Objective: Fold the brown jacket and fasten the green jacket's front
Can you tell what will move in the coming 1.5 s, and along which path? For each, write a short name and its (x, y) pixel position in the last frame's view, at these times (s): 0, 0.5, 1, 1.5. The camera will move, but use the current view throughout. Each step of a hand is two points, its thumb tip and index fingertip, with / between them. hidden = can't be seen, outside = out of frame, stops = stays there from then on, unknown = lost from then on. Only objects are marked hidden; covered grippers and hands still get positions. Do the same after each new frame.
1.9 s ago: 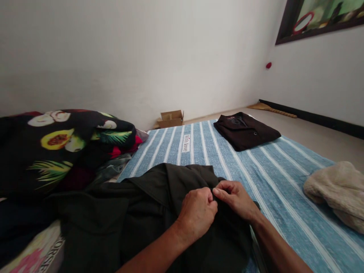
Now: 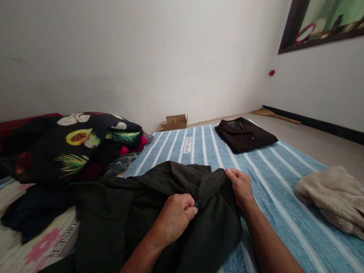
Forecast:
left hand: (194, 211)/(193, 215) (195, 205)/(192, 210) (193, 204)/(191, 209) (193, 201)/(192, 203)
right hand: (225, 169)/(227, 178) (229, 165)/(226, 177) (218, 180)/(218, 184) (220, 175)/(220, 178)

